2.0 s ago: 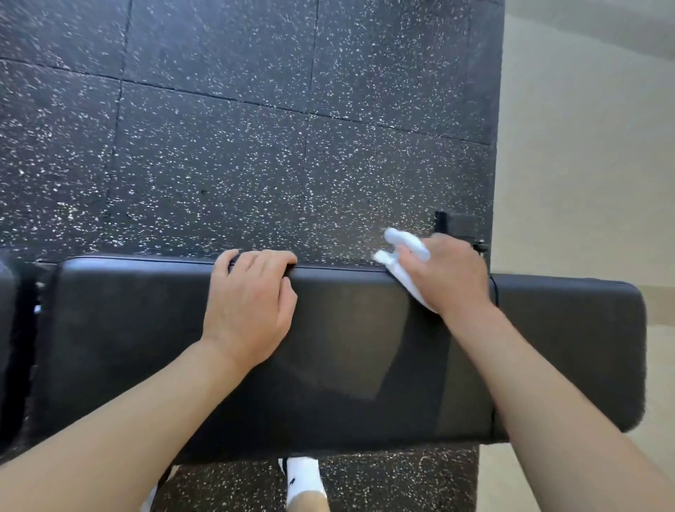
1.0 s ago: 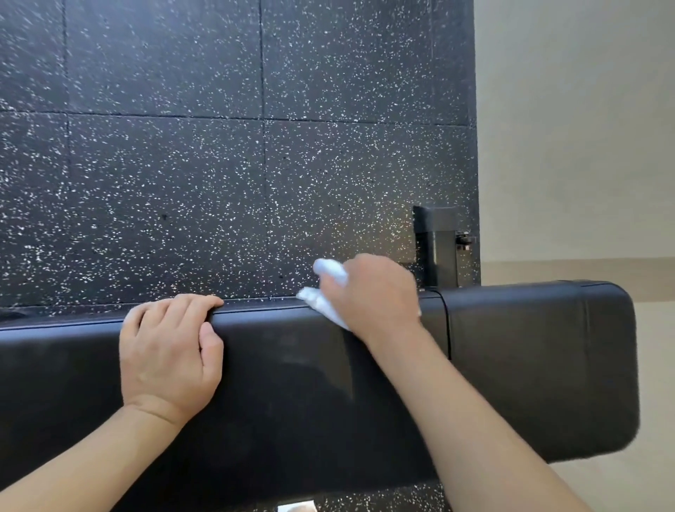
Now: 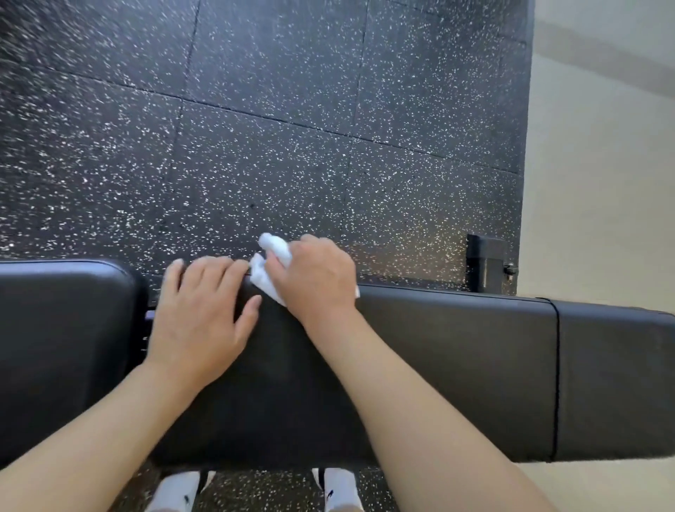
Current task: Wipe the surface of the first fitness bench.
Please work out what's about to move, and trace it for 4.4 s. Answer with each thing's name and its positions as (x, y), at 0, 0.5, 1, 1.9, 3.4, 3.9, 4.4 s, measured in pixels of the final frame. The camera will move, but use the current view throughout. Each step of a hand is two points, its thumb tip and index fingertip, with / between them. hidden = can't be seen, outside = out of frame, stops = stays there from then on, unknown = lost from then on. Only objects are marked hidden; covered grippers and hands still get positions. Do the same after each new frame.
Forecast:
white cleaning cloth: (272, 264) (265, 263) (143, 325) (137, 412) (455, 399) (539, 470) (479, 481)
left hand: (251, 298)/(236, 268) (155, 309)/(152, 286) (72, 336)/(63, 285) (70, 341)/(67, 291) (455, 350)/(489, 329) (491, 390)/(522, 378) (490, 385)/(520, 372)
right hand: (273, 250)/(292, 265) (264, 253)/(288, 268) (150, 330)/(170, 313) (157, 414)/(157, 386) (450, 414)/(471, 412) (538, 461)/(533, 473) (492, 488)/(472, 465)

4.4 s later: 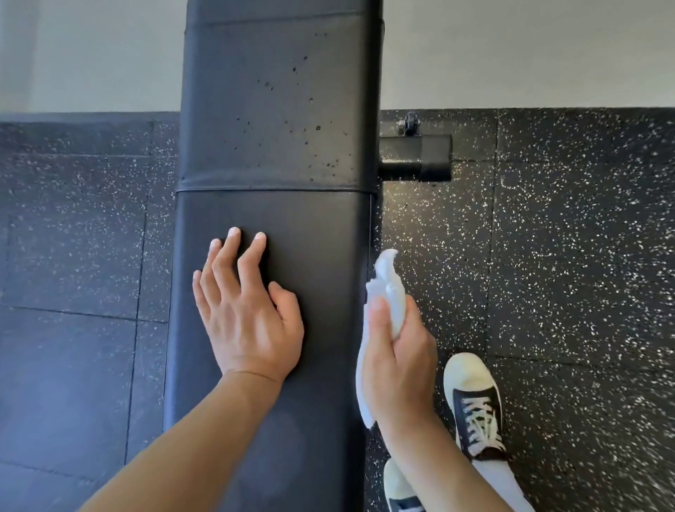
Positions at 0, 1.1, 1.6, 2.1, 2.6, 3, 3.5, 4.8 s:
white cleaning cloth: (384, 306) (383, 240) (377, 222) (370, 356) (375, 442) (377, 366) outside (289, 366)
left hand: (268, 288)/(254, 241) (269, 288)/(254, 241) (268, 288)/(253, 243) (268, 287)/(255, 241) (268, 289)/(256, 243) (268, 440)/(257, 389) (270, 447)/(258, 393) (270, 447)/(255, 394)
right hand: (383, 300)/(374, 303) (372, 230)/(375, 250) (368, 216)/(372, 228) (358, 356)/(358, 358) (365, 444)/(365, 436) (371, 362)/(368, 363) outside (292, 381)/(317, 361)

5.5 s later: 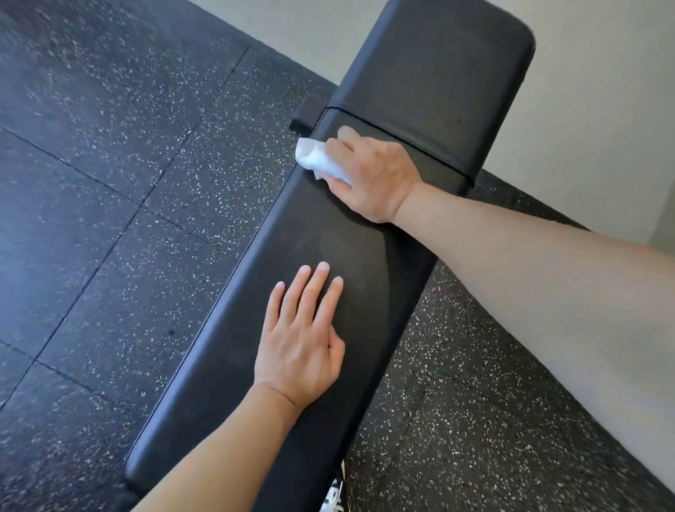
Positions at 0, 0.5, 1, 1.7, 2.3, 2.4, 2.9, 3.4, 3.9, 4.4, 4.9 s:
white cleaning cloth: (321, 159) (312, 180) (378, 155) (354, 236) (429, 66) (425, 81) (361, 98) (357, 27) (301, 86) (416, 49) (446, 90)
left hand: (324, 327)/(331, 278) (325, 332)/(333, 281) (357, 310)/(339, 279) (352, 319)/(345, 282) (345, 183)/(328, 163) (346, 150)/(322, 131) (349, 132)/(317, 119) (348, 133)/(314, 122) (346, 133)/(318, 132) (347, 133)/(313, 120) (346, 134)/(314, 119)
right hand: (332, 171)/(341, 153) (327, 195)/(336, 180) (396, 163)/(407, 150) (386, 243)/(377, 232) (429, 70)/(429, 62) (430, 91)/(428, 78) (383, 102)/(372, 88) (364, 35)/(355, 21) (314, 98)/(315, 84) (421, 62)/(423, 44) (466, 85)/(455, 78)

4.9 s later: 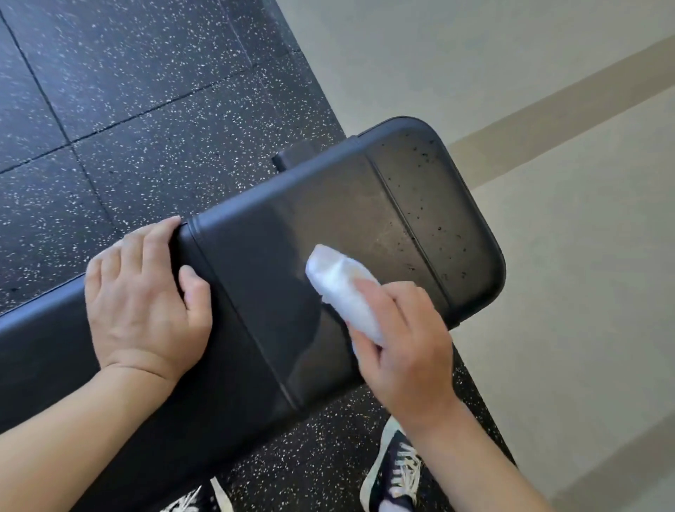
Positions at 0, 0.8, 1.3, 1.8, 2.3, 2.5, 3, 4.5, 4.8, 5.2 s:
white cleaning cloth: (344, 290) (391, 244) (196, 244) (261, 152) (312, 124) (170, 195) (298, 131) (372, 256) (252, 284) (383, 341)
left hand: (186, 268)/(166, 222) (186, 270)/(167, 224) (183, 268)/(165, 240) (189, 270)/(170, 226) (194, 277)/(177, 227) (195, 275)/(173, 234) (193, 275)/(172, 229) (188, 271)/(176, 222) (185, 267)/(178, 219) (182, 271)/(192, 216)
right hand: (366, 303)/(367, 281) (402, 261)/(411, 245) (221, 265)/(232, 248) (254, 146)/(286, 159) (301, 112)/(333, 133) (166, 189)/(198, 196) (290, 128)/(319, 142) (361, 269)/(378, 270) (260, 305)/(279, 291) (366, 354)/(387, 350)

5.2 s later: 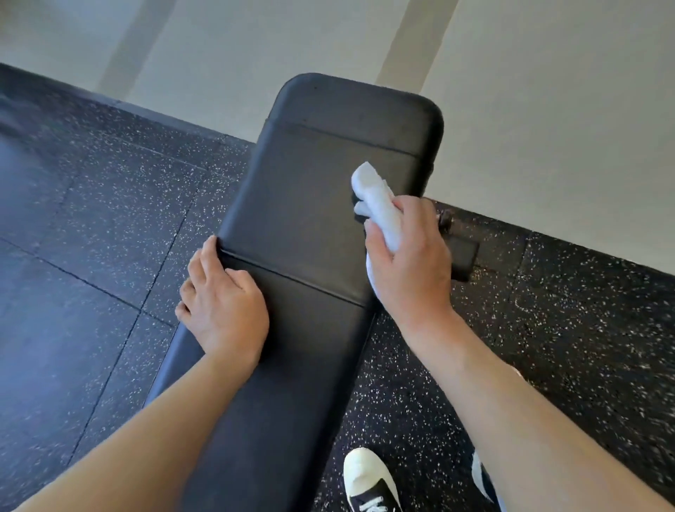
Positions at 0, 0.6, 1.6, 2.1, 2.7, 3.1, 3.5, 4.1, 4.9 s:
white cleaning cloth: (378, 209) (433, 195) (327, 187) (304, 108) (362, 138) (275, 83) (286, 78) (366, 77) (280, 93)
left hand: (226, 276)/(209, 240) (314, 245)/(312, 204) (314, 249)/(305, 214) (317, 251)/(307, 210) (320, 256)/(311, 211) (322, 257)/(313, 211) (318, 251)/(311, 214) (271, 120)/(274, 136) (280, 133)/(278, 142)
right hand: (374, 226)/(388, 215) (428, 188)/(431, 196) (357, 198)/(357, 188) (322, 125)/(329, 110) (373, 137)/(379, 131) (280, 86)/(298, 83) (291, 85)/(309, 79) (365, 77)/(382, 83) (266, 97)/(277, 110)

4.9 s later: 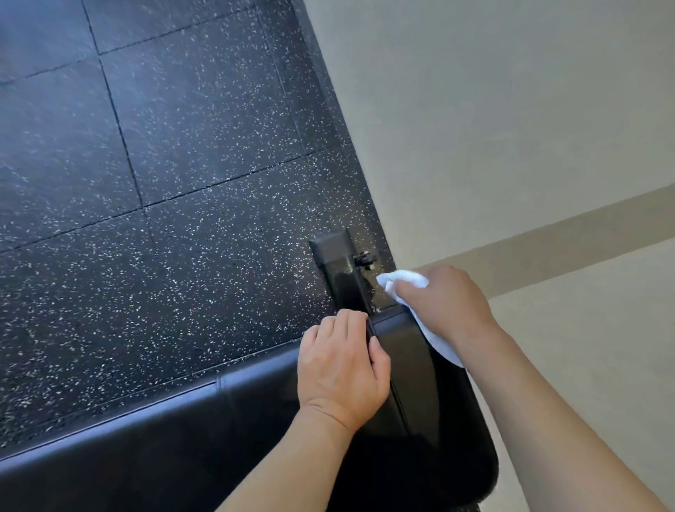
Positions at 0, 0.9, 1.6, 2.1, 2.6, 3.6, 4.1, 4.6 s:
white cleaning cloth: (409, 290) (467, 339) (519, 455) (504, 411) (511, 432) (509, 434) (455, 328) (455, 333)
right hand: (395, 285)/(393, 290) (466, 320)/(450, 328) (511, 437)/(505, 455) (502, 399)/(493, 381) (512, 426)/(496, 423) (511, 435)/(497, 432) (449, 337)/(458, 346) (452, 337)/(459, 343)

